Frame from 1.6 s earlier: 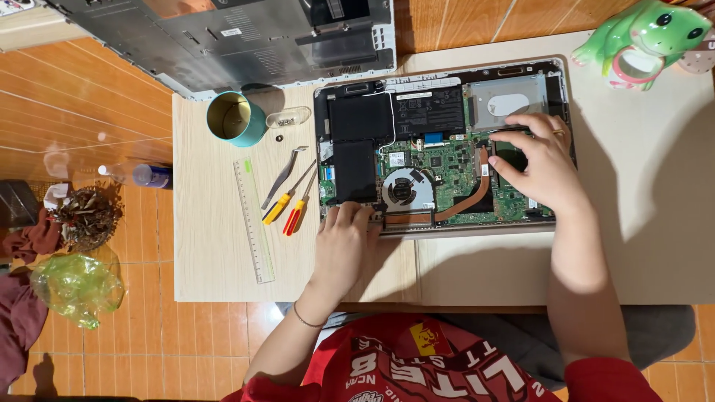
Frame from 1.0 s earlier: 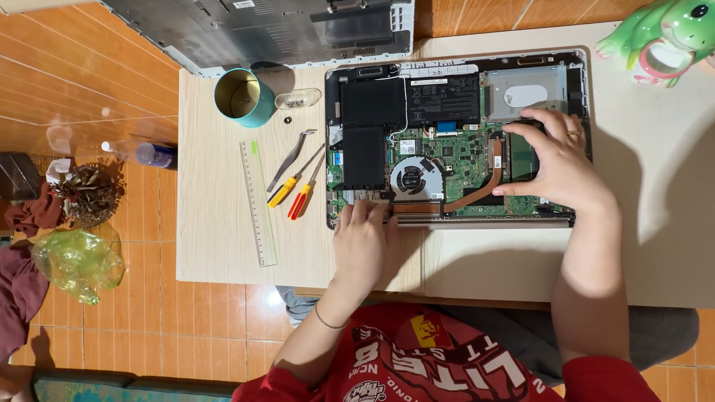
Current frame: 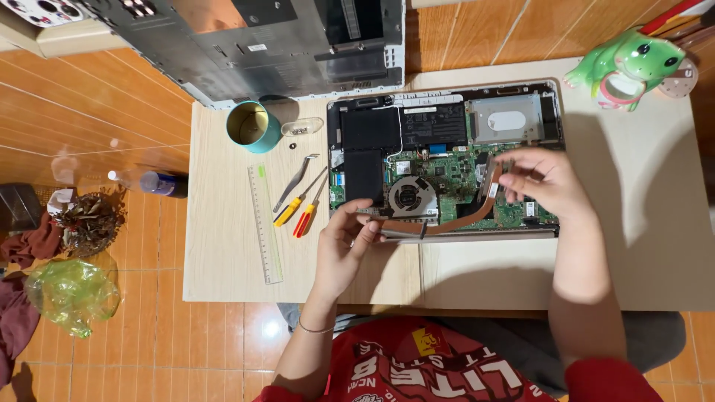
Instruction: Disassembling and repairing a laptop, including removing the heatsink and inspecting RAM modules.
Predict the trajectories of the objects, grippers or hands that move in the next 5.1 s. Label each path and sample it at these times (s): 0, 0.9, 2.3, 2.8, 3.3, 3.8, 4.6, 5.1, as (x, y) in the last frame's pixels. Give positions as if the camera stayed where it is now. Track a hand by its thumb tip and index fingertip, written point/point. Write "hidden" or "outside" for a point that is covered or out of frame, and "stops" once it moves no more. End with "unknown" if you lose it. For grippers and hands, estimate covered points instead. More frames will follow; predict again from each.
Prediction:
copper heatsink pipe: (458, 222) (263, 207) (196, 196) stops
clear plastic ruler: (265, 224) (265, 224) (255, 220) (263, 225) (265, 230) (263, 253) (472, 78) (507, 54)
left hand: (374, 225)/(371, 204) (284, 224)/(287, 214) (271, 254)/(253, 243) (275, 262)/(257, 266) (275, 272)/(254, 276) (259, 302)/(238, 308) (410, 102)/(413, 91) (448, 69)/(463, 48)
right hand: (504, 179)/(496, 164) (382, 244)/(377, 235) (442, 215)/(442, 215) (442, 217)/(443, 217) (442, 218)/(441, 218) (439, 217)/(439, 217) (417, 194)/(419, 185) (419, 199)/(419, 187)

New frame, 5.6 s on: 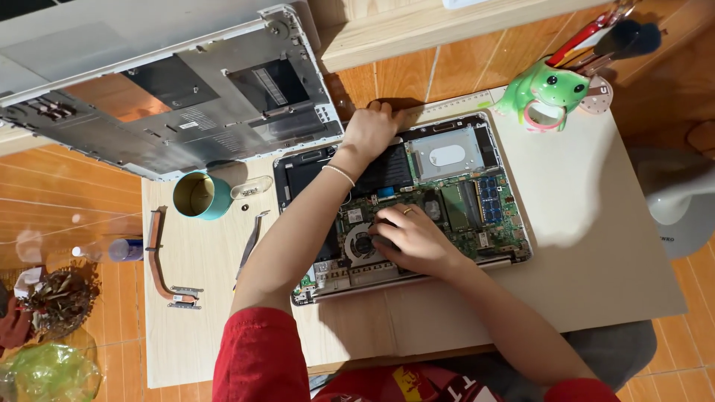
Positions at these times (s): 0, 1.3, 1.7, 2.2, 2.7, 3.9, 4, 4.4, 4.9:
clear plastic ruler: (445, 108) (429, 122) stops
red and yellow screwdriver: (272, 273) (272, 273) (272, 273) (272, 273) (269, 276) (348, 269) (361, 267) (398, 259) (421, 243)
left hand: (388, 126)/(401, 110) (344, 302)/(342, 285) (344, 302)/(344, 285) (340, 302)/(341, 286) (266, 293)/(266, 275) (350, 276)/(342, 259) (361, 275)/(355, 259) (391, 261)/(391, 255) (414, 251)/(415, 243)
right hand: (376, 247)/(374, 234) (470, 176)/(500, 153) (463, 177)/(494, 154) (463, 179)/(487, 157) (457, 181)/(484, 159) (460, 193)/(456, 183) (457, 193)/(455, 184) (462, 199)/(460, 193) (450, 228)/(442, 222)

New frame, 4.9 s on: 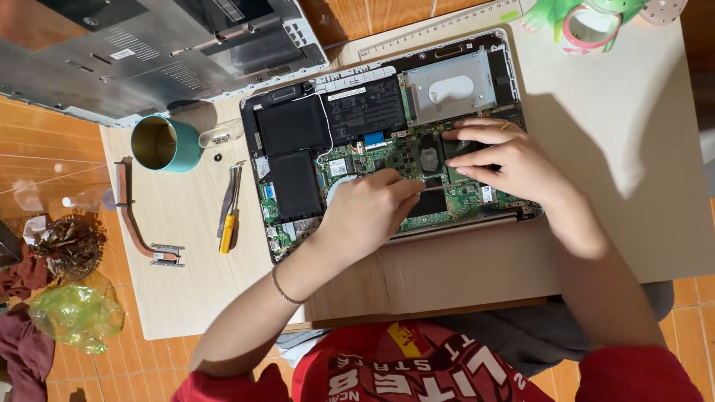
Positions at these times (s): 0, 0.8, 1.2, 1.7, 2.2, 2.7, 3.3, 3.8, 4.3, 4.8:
red and yellow screwdriver: (422, 190) (246, 233) (249, 213) stops
yellow and dark blue screwdriver: (230, 221) (230, 221) (224, 224) (217, 231) (401, 197) (435, 184) hidden hidden hidden hidden
left hand: (415, 199)/(416, 189) (251, 227)/(245, 227) (235, 220)/(228, 217) (225, 229)/(219, 228) (410, 198)/(412, 187) (428, 186)/(421, 184) (498, 211)/(498, 206) (515, 121)/(505, 116) (421, 190)/(420, 187) (437, 192)/(434, 190)
right hand: (460, 169)/(450, 162) (459, 167)/(451, 161) (458, 168)/(452, 162) (457, 170)/(450, 161) (461, 173)/(449, 160) (462, 174)/(447, 162) (473, 176)/(448, 162) (490, 142)/(483, 120) (461, 173)/(448, 158) (463, 173)/(453, 158)

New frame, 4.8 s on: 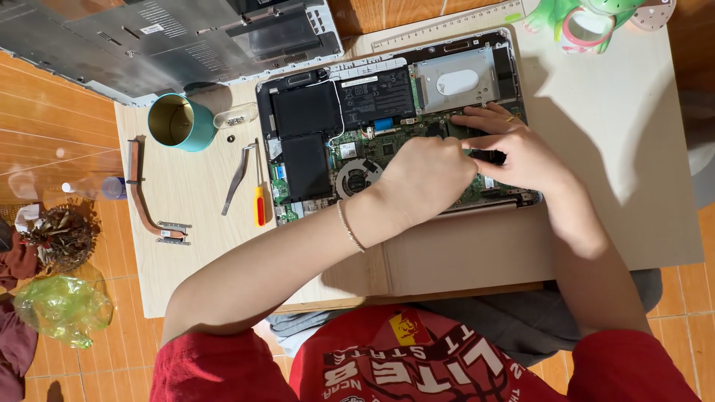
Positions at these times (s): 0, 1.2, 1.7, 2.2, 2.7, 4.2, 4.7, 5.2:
yellow and dark blue screwdriver: hidden (416, 148) (418, 135) (421, 119) (421, 108) (210, 217) stops
green RAM module: (460, 133) (460, 133) (460, 133) (460, 133) (460, 133) (460, 133) (470, 139) (449, 149)
left hand: (446, 177)/(444, 176) (430, 155)/(427, 158) (415, 191)/(420, 189) (420, 127)/(424, 112) (417, 116)/(420, 110) (266, 191)/(261, 173) (471, 147)/(467, 115) (441, 156)/(423, 108)
right hand: (470, 163)/(460, 148) (475, 160)/(457, 149) (477, 157)/(466, 140) (464, 164)/(456, 144) (454, 165)/(452, 149) (486, 126)/(484, 117) (485, 142)/(483, 127) (482, 146)/(478, 129)

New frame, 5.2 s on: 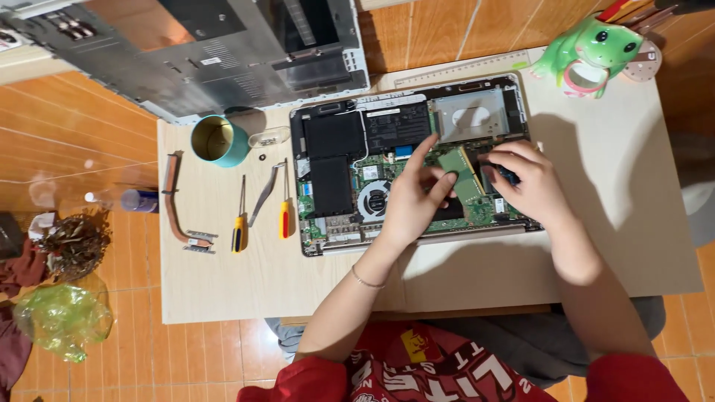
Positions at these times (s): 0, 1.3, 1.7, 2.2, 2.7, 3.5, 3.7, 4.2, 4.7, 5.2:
yellow and dark blue screwdriver: (240, 221) (240, 221) (240, 221) (240, 221) (240, 221) (240, 221) (240, 221) (240, 221) (241, 217) (252, 210)
green RAM module: (460, 174) (405, 151) (397, 174) (405, 171) (401, 178) (396, 178) (397, 175) (420, 164) (422, 161) (422, 173)
left hand: (452, 180)/(436, 137) (401, 198)/(408, 177) (384, 178)/(378, 151) (393, 185)/(397, 172) (398, 191)/(393, 181) (387, 185)/(380, 156) (382, 188)/(377, 156) (295, 191)/(289, 174) (261, 220)/(243, 208) (256, 215)/(254, 203)
right hand: (489, 173)/(485, 158) (419, 168)/(417, 129) (408, 174)/(409, 156) (426, 164)/(426, 154) (416, 173)/(416, 166) (433, 165)/(418, 166) (433, 176)/(425, 164) (429, 166)/(429, 155) (447, 147)/(428, 147) (440, 154)/(425, 146)

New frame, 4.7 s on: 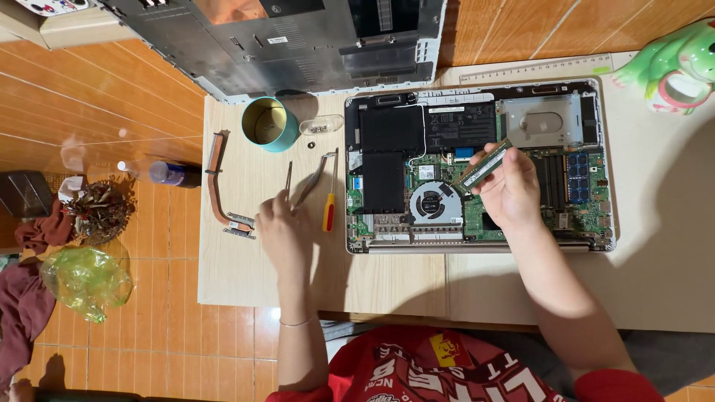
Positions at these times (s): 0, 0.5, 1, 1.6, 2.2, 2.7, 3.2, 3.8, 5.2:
yellow and dark blue screwdriver: (285, 201) (305, 197) (447, 183) (441, 197) (436, 192) (436, 193) (430, 188) (436, 188) (427, 171)
green RAM module: (484, 165) (483, 178) (507, 169) (507, 173) (504, 174) (502, 179) (499, 180) (504, 167) (466, 180)
left hand: (302, 206)/(286, 191) (306, 201)/(305, 189) (443, 191)/(441, 175) (443, 202)/(447, 187) (443, 196)/(447, 184) (443, 198)/(446, 186) (437, 197)/(442, 183) (447, 192)/(449, 180) (431, 175)/(435, 185)
right hand: (514, 153)/(492, 152) (506, 160)/(489, 150) (517, 145)/(509, 127) (516, 146)/(510, 133) (510, 148)/(506, 132) (508, 150)/(502, 135) (503, 152)/(500, 137) (514, 139)/(512, 125) (456, 196)/(465, 161)

